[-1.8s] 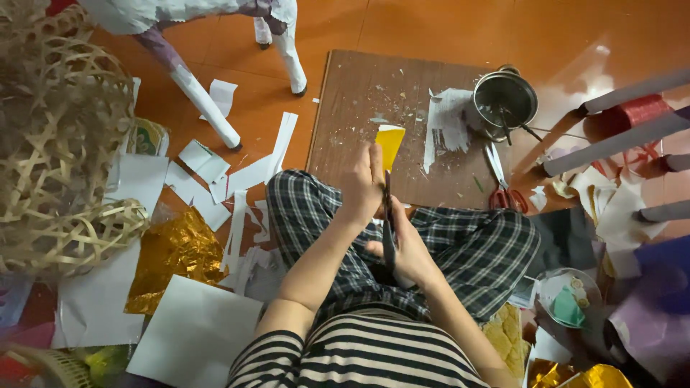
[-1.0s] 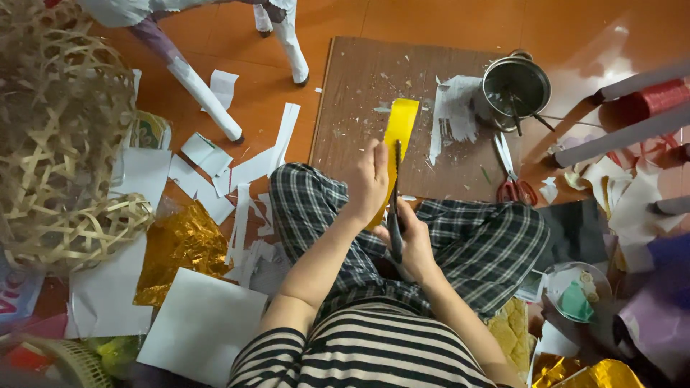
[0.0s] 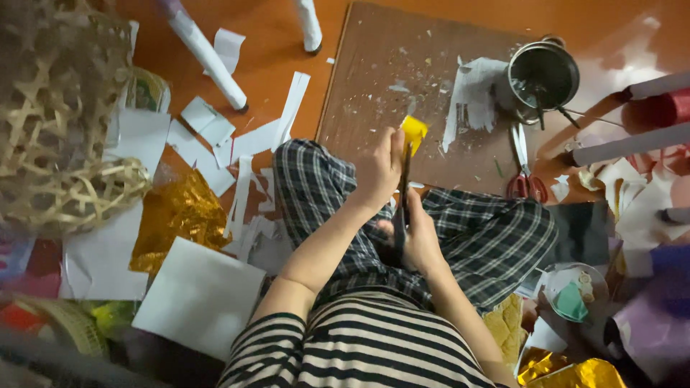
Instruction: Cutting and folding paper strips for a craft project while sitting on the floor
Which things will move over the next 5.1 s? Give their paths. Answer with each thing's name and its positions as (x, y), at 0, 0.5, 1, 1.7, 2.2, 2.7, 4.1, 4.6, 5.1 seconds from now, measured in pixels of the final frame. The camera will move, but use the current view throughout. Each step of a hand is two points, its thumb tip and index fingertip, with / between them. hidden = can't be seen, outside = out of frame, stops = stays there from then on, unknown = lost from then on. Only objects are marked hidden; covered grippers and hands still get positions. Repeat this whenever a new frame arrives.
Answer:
yellow paper strip: (413, 136) (392, 137) (402, 141) (397, 142) (382, 152) (288, 65) (253, 113) stops
black-handled scissors: (402, 205) (402, 214) (406, 196) (399, 209) (405, 201) (432, 199) hidden hidden hidden
left hand: (403, 135)/(399, 146) (393, 137)/(391, 145) (390, 142)/(392, 159) (385, 139)/(389, 151) (380, 122)/(388, 134) (292, 93)/(283, 78) (35, 223)/(8, 221) unknown
right hand: (376, 224)/(401, 185) (368, 229)/(394, 182) (376, 219)/(396, 181) (375, 225)/(394, 185) (378, 222)/(395, 190) (404, 215)/(406, 193) unknown

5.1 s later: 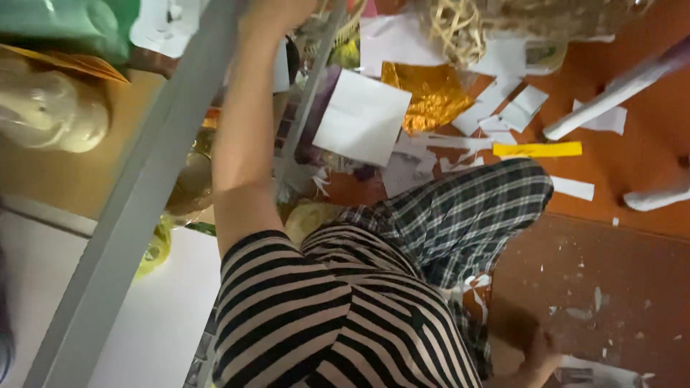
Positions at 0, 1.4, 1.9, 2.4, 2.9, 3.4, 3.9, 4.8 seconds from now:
pale pink paper sheet: (397, 45) (397, 45) (403, 44) (413, 5) (650, 68) (639, 345) (565, 352) (603, 356)
left hand: (345, 9)/outside (374, 61)/(371, 55) (385, 56)/(377, 55) outside (577, 36)/(618, 36) (580, 275)/(586, 269) (525, 303)/(531, 300) (527, 288)/(526, 287)
right hand: (534, 344)/(537, 348) (552, 206)/(550, 220) (551, 156)/(544, 182) (494, 359)/(492, 368) (505, 350)/(498, 355) (512, 350)/(506, 351) (509, 326)/(511, 330) outside

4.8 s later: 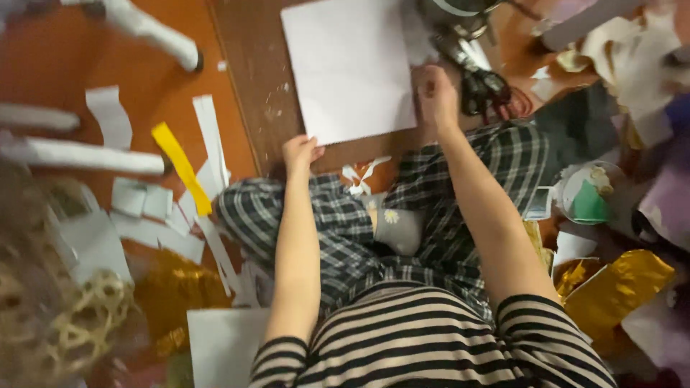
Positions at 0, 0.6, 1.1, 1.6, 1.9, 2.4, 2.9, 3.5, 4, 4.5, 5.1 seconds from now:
pale pink paper sheet: (348, 68) (362, 75) (360, 77) (363, 82) (362, 82) (361, 82) (359, 80) (361, 76) (362, 66) stops
left hand: (317, 135)/(316, 136) (325, 135)/(325, 122) (327, 131)/(328, 128) (321, 128)/(319, 132) (318, 128)/(315, 128) (316, 129)/(312, 119) (316, 128)/(310, 117) (316, 128)/(300, 108) (317, 126)/(304, 108) (318, 128)/(302, 111) (322, 130)/(282, 116)
right hand: (422, 92)/(420, 77) (349, 129)/(347, 126) (399, 116)/(396, 117) (424, 106)/(427, 111) (420, 105)/(428, 108) (421, 103)/(425, 105) (418, 100)/(425, 102) (419, 102)/(424, 91) (346, 150)/(331, 132) (363, 144)/(354, 126) (411, 119)/(412, 116)

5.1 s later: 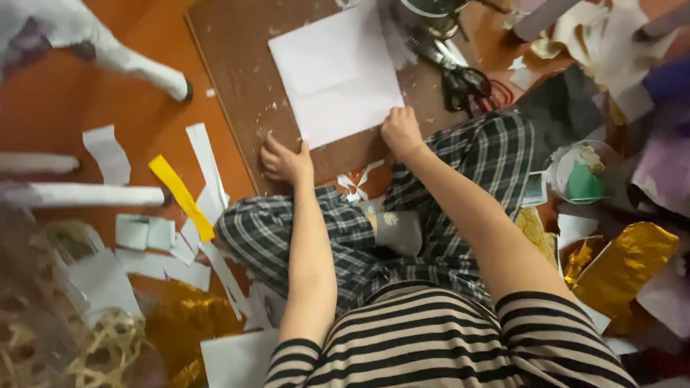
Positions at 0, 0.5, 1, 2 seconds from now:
black-handled scissors: (457, 75) (457, 75) (457, 75) (408, 95)
pale pink paper sheet: (336, 75) (334, 86) (310, 99) (312, 96)
left hand: (307, 142)/(265, 132) (337, 148)/(341, 152) (298, 144)/(292, 138) (299, 151)/(281, 136)
right hand: (391, 120)/(392, 118) (366, 143)/(367, 138) (385, 145)/(386, 146) (428, 112)/(421, 95)

